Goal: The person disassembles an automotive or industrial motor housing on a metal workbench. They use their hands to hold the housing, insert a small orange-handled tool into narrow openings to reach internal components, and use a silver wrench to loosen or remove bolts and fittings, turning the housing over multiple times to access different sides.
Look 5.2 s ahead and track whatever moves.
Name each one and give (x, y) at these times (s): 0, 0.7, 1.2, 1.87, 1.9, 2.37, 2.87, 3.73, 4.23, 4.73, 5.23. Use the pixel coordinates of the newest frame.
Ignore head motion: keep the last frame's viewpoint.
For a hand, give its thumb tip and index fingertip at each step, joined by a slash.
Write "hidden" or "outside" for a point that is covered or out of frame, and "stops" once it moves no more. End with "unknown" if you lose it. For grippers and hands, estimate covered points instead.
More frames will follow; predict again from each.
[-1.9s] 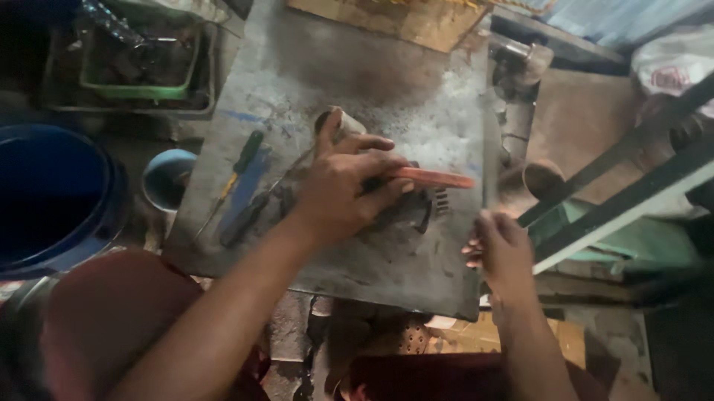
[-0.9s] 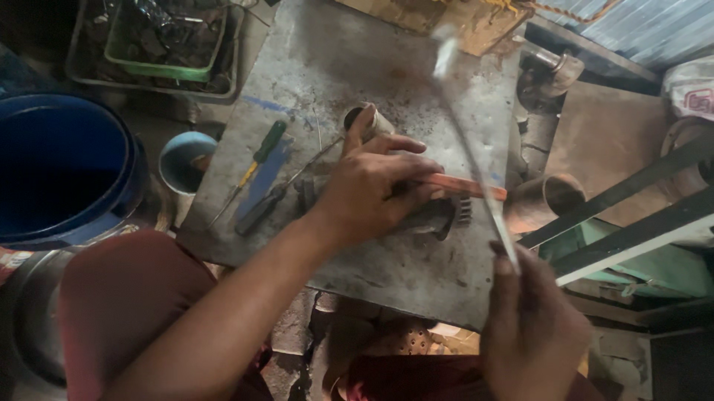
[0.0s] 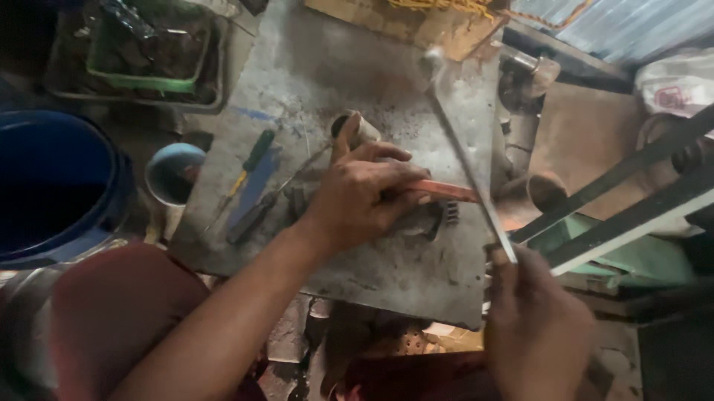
metal motor housing with gear and pipe: (379, 212) (368, 210) (375, 212) (358, 208) (358, 208) (360, 217) (367, 222) (380, 227) (381, 222) (382, 224) (378, 215)
orange T-handle hex key: (437, 189) (443, 189) (447, 191) (413, 183) (412, 182) (414, 188) (418, 187) hidden hidden hidden (461, 184)
long silver ring wrench: (473, 178) (498, 198) (450, 144) stops
left hand: (426, 199)/(424, 176) (442, 204)/(417, 182) (445, 207)/(417, 183) (387, 133)/(353, 115) (386, 131)/(355, 115) (391, 128)/(372, 118) (390, 128)/(378, 119) (384, 139)/(376, 123) (387, 142)/(380, 128) (384, 139)/(374, 128) (391, 131)/(381, 121)
right hand: (500, 249)/(510, 244) (498, 240)/(508, 244) (495, 188)/(482, 183) (391, 186)/(433, 189) (392, 185)/(433, 189) (411, 180)/(423, 169) (407, 184)/(439, 187) unknown

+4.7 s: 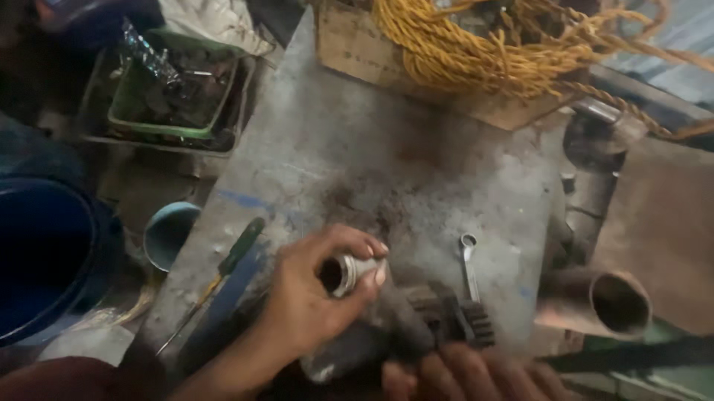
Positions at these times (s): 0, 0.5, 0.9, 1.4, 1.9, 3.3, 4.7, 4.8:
metal motor housing with gear and pipe: (379, 340) (377, 324) (378, 328) (378, 349) stops
orange T-handle hex key: hidden (480, 377) (471, 364) hidden hidden hidden (477, 392) (477, 395)
long silver ring wrench: (475, 295) (475, 295) (475, 295) (475, 295) (475, 295) (475, 295) outside outside
left hand: (379, 272)/(366, 255) (387, 267)/(376, 248) (390, 262)/(366, 241) (561, 373)/(559, 324) outside/(556, 340) outside/(561, 369) (484, 376)/(484, 381) (490, 381)/(487, 383)
right hand: (399, 349)/(431, 350) (549, 365)/(540, 362) (574, 343)/(503, 352) (545, 317)/(516, 320) (529, 328)/(510, 317) (539, 340)/(506, 309) outside outside

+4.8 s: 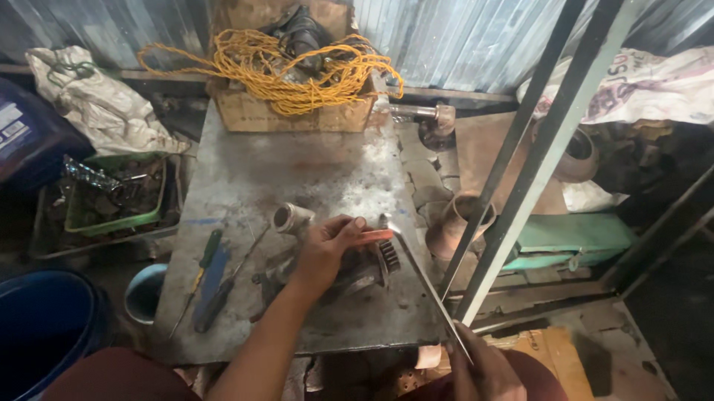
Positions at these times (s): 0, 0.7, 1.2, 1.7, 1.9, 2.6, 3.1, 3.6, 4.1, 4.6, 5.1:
orange T-handle hex key: (364, 237) (363, 235) (365, 242) (367, 237) (365, 234) (367, 260) (351, 258) (365, 245) (380, 231) (369, 225) (357, 237)
long silver ring wrench: (428, 290) (422, 303) (434, 296) (445, 278) (444, 273) (444, 315) (429, 324) (453, 327) (466, 312) (462, 291) (445, 293)
left hand: (361, 221)/(370, 233) (361, 221)/(371, 220) (359, 233)/(379, 229) (370, 231)/(386, 233) (367, 228)/(385, 232) (369, 243)/(396, 247) (377, 235)/(396, 247) (407, 262)/(407, 268) (401, 245)/(398, 239) (397, 230)/(394, 224) (373, 206)/(382, 218)
right hand: (450, 347)/(460, 322) (447, 375)/(449, 344) (463, 343)/(475, 321) (486, 318)/(496, 313) (487, 315)/(500, 311) (444, 347)/(445, 321) (456, 356)/(460, 332) (479, 343)/(485, 323) (508, 332)/(515, 316) (509, 310)/(505, 294) (459, 328)/(461, 308)

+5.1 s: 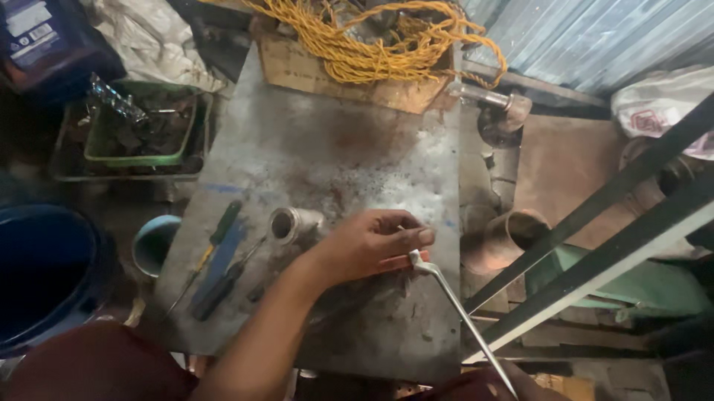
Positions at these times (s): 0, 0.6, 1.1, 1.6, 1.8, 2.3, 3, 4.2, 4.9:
metal motor housing with gear and pipe: (346, 292) (346, 292) (350, 292) (341, 290) (341, 292) (339, 287) (334, 251) (342, 238) (318, 286)
orange T-handle hex key: (393, 263) (378, 272) (388, 264) (393, 257) (395, 254) (338, 181) stops
long silver ring wrench: (471, 329) (478, 332) (495, 316) (440, 294) (435, 301) (425, 305) (417, 274) (433, 208) (403, 304)
left hand: (422, 233)/(427, 245) (425, 249)/(414, 253) (411, 227)/(416, 238) (415, 261)/(408, 266) (414, 274)/(399, 260) (356, 233)/(343, 191) (322, 239)/(304, 201) (334, 292)/(339, 216) (276, 306)/(352, 249)
right hand: (478, 372)/(484, 348) (499, 379)/(506, 361) (486, 368)/(495, 349) (428, 323)/(424, 318) (421, 323)/(419, 319) (416, 327)/(433, 309) (384, 293)/(406, 274) (421, 211)/(420, 209) (382, 305)/(382, 311)

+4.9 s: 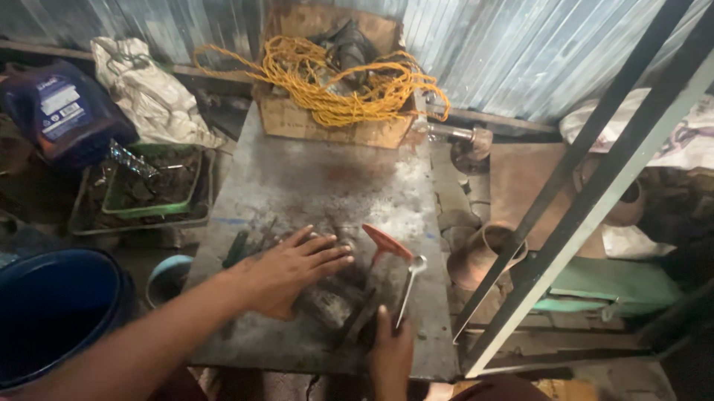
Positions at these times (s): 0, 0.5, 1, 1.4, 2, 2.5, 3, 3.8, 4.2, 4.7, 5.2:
orange T-handle hex key: (387, 243) (393, 256) (402, 266) stops
long silver ring wrench: (402, 310) (515, 347) (525, 328) (500, 315) (489, 331) (454, 292) (430, 261) (474, 303) (471, 307) (494, 315) (508, 339)
left hand: (288, 313)/(349, 255) (374, 272)/(371, 232) (402, 243)/(390, 249) (401, 243)/(394, 248) (403, 243)/(395, 248) (401, 242)/(392, 249) (399, 242)/(394, 247) (399, 244)/(394, 248) (396, 242)/(391, 250) (391, 236)/(383, 249) (391, 234)/(383, 250)
right hand: (383, 311)/(384, 320) (511, 344)/(487, 342) (519, 314)/(507, 310) (498, 295)/(490, 291) (495, 306)/(496, 301) (418, 269)/(426, 277) (403, 258)/(413, 262) (493, 326)/(486, 304) (502, 340)/(502, 306) (545, 366)/(539, 317) (544, 362)/(541, 316)

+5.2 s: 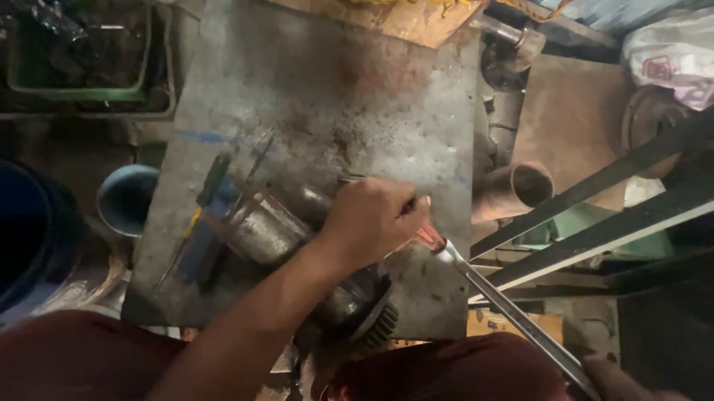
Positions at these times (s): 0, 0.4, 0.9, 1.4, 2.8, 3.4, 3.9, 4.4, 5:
metal motor housing with gear and pipe: (312, 262) (317, 258) (317, 262) (318, 265) (314, 247) (302, 246) (307, 265) (302, 267) (312, 267)
orange T-handle hex key: (422, 228) (421, 229) (419, 230) (421, 231) (416, 216) (413, 203) (396, 218) (379, 204) (395, 196)
long silver ring wrench: (522, 323) (531, 321) (527, 335) (521, 330) (536, 307) (504, 292) (473, 253) (470, 226) (426, 216)
left hand: (426, 200)/(407, 214) (425, 198)/(406, 210) (418, 200)/(402, 214) (418, 200)/(401, 213) (411, 185)/(400, 197) (412, 183)/(392, 200) (417, 204)/(391, 215) (405, 208)/(377, 197) (372, 201)/(361, 172)
right hand: (562, 359)/(573, 311) (585, 376)/(595, 331) (585, 379)/(594, 342) (578, 373)/(585, 340) (593, 363)/(619, 367) (565, 351)/(570, 333) (490, 265)/(496, 248) (489, 251)/(502, 249) (420, 226)/(441, 199)

